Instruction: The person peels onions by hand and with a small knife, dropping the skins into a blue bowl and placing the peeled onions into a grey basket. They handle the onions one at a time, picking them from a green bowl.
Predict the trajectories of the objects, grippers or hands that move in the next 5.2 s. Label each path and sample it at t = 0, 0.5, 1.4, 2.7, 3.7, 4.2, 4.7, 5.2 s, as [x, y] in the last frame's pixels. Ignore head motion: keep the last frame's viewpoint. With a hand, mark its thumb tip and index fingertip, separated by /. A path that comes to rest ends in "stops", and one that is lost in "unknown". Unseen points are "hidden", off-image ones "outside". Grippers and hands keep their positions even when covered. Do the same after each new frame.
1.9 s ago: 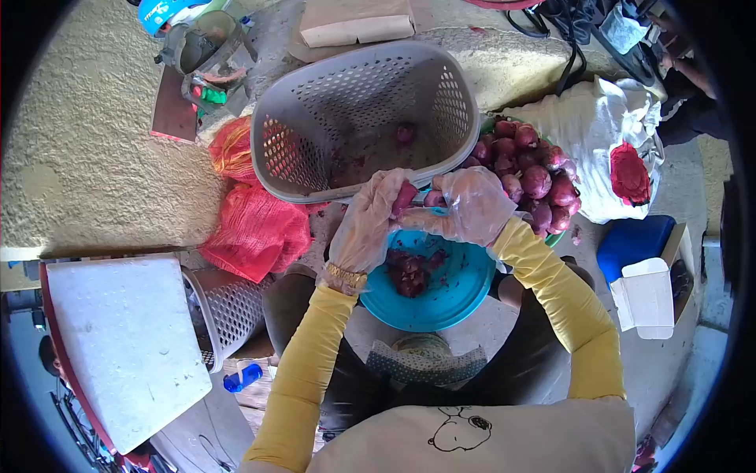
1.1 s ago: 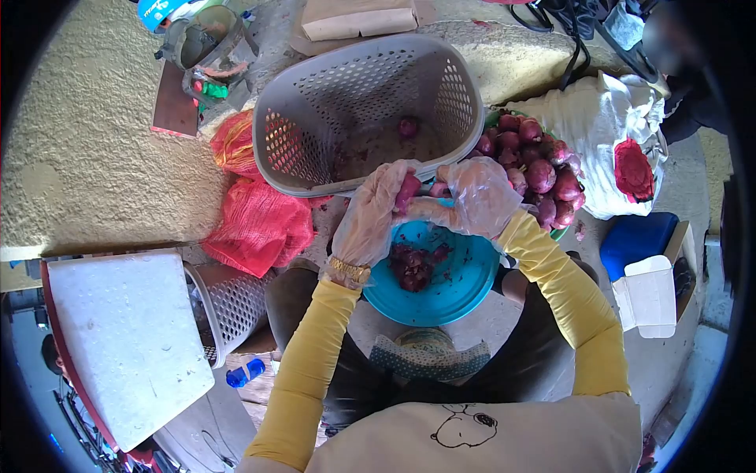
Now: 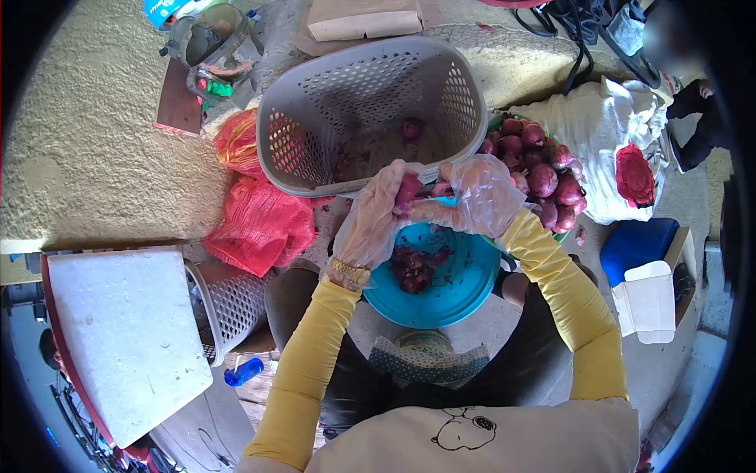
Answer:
red onion: [405, 192] [405, 190] [407, 195] [406, 196] [407, 193] [404, 194] [399, 193] [389, 197]
small knife: [433, 201] [434, 198] [436, 187] [434, 192] [433, 204] [430, 221] [431, 238] [428, 245]
left hand: [406, 178]/[415, 177] [395, 171]/[415, 174] [411, 186]/[417, 173] [404, 185]/[414, 176] [404, 181]/[411, 178] [395, 179]/[404, 169] [373, 165]/[400, 172] [376, 164]/[399, 170]
right hand: [415, 222]/[445, 182] [420, 216]/[452, 185] [417, 205]/[438, 193] [414, 207]/[446, 194] [411, 220]/[444, 185] [413, 238]/[436, 216] [417, 256]/[437, 228] [420, 271]/[434, 232]

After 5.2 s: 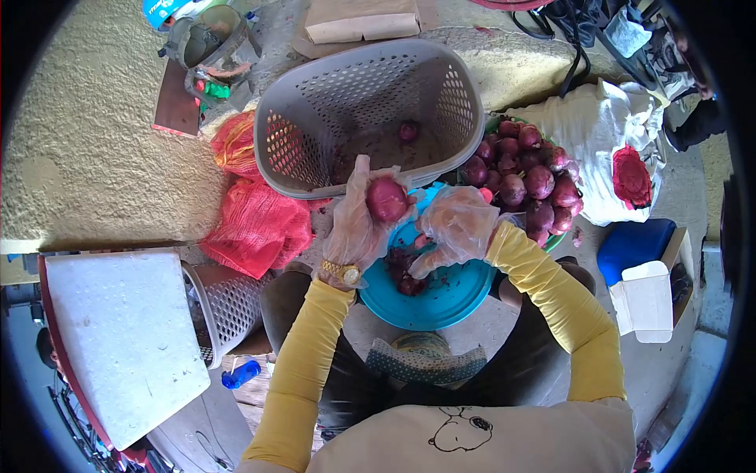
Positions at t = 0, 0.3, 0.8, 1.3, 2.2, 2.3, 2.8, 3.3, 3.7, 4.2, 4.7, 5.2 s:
small knife: [425, 247] [421, 229] [425, 208] [426, 204] [423, 223] [427, 205] [424, 207] [426, 211] [424, 222] [427, 210] stops
left hand: [373, 166]/[397, 173] [367, 166]/[388, 172] [392, 191]/[399, 173] [411, 214]/[402, 176] [395, 191]/[399, 177] [401, 198]/[403, 176] [393, 186]/[403, 180] [384, 171]/[409, 177] [371, 167]/[391, 169] [385, 173]/[408, 178] stops
right hand: [417, 272]/[431, 234] [408, 255]/[425, 218] [402, 238]/[432, 199] [404, 232]/[423, 209] [405, 239]/[428, 210] [407, 228]/[433, 193] [401, 227]/[427, 206] [409, 223]/[421, 208] [402, 244]/[423, 207] [406, 232]/[435, 196] [410, 229]/[432, 188] [409, 229]/[432, 189]

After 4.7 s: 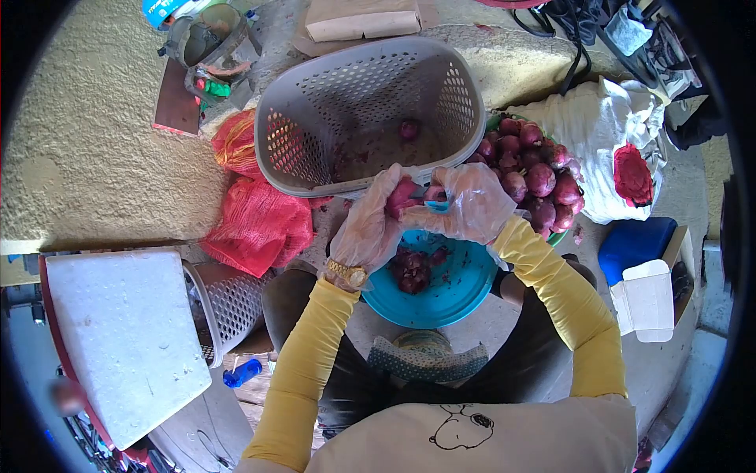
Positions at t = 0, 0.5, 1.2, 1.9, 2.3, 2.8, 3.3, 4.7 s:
right hand: [411, 227]/[433, 186] [410, 227]/[434, 186] [407, 219]/[413, 185] [408, 223]/[415, 192] [407, 210]/[421, 211] [410, 223]/[429, 212] [408, 226]/[441, 195] [411, 223]/[436, 214]

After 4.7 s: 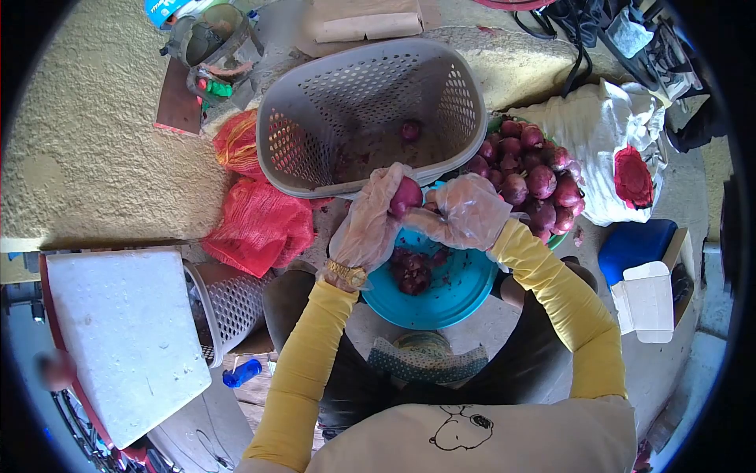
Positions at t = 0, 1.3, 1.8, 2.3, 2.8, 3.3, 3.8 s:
left hand: [397, 175]/[404, 175] [398, 217]/[413, 173] [394, 219]/[406, 171] [404, 179]/[409, 180] [395, 188]/[400, 186] [397, 178]/[408, 187] [411, 200]/[413, 170]
right hand: [413, 224]/[437, 215] [415, 233]/[448, 193] [410, 235]/[447, 203] [413, 232]/[448, 196] [411, 235]/[447, 200] [410, 228]/[439, 204] [411, 244]/[438, 220]

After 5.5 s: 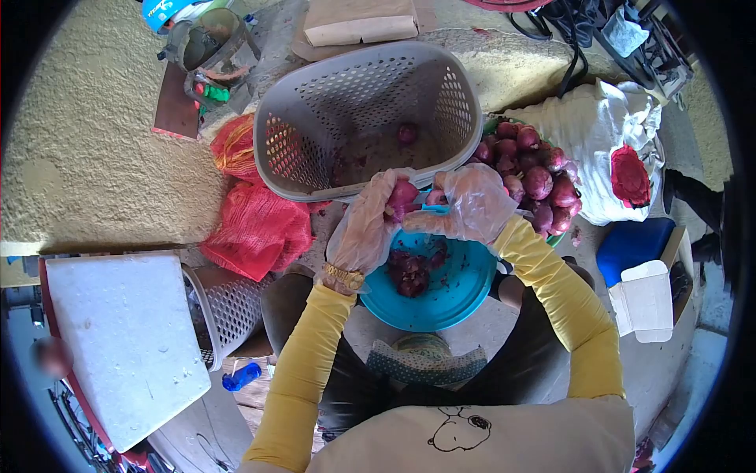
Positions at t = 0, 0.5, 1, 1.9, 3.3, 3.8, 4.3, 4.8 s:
left hand: [387, 179]/[402, 179] [407, 205]/[408, 182] [397, 184]/[409, 184] [404, 203]/[411, 183] [397, 214]/[411, 172] [409, 190]/[414, 195] [404, 207]/[415, 177] [408, 214]/[408, 183]

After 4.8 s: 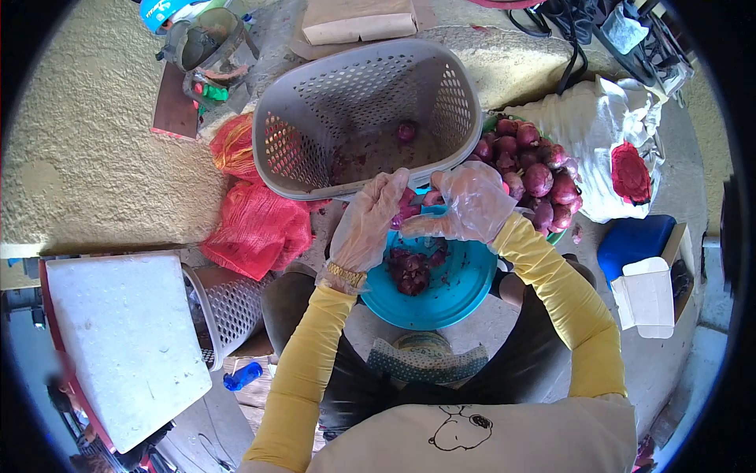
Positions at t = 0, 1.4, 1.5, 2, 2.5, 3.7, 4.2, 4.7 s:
left hand: [408, 212]/[408, 181] [389, 216]/[397, 164] [387, 216]/[399, 164] [395, 176]/[401, 187] [397, 176]/[404, 186] [399, 182]/[407, 185] [385, 172]/[403, 180] [396, 180]/[403, 177]
right hand: [409, 239]/[449, 197] [410, 240]/[440, 205] [407, 234]/[437, 197] [410, 228]/[433, 185] [407, 231]/[438, 194] [407, 232]/[439, 199] [406, 240]/[436, 202] [409, 233]/[444, 189]

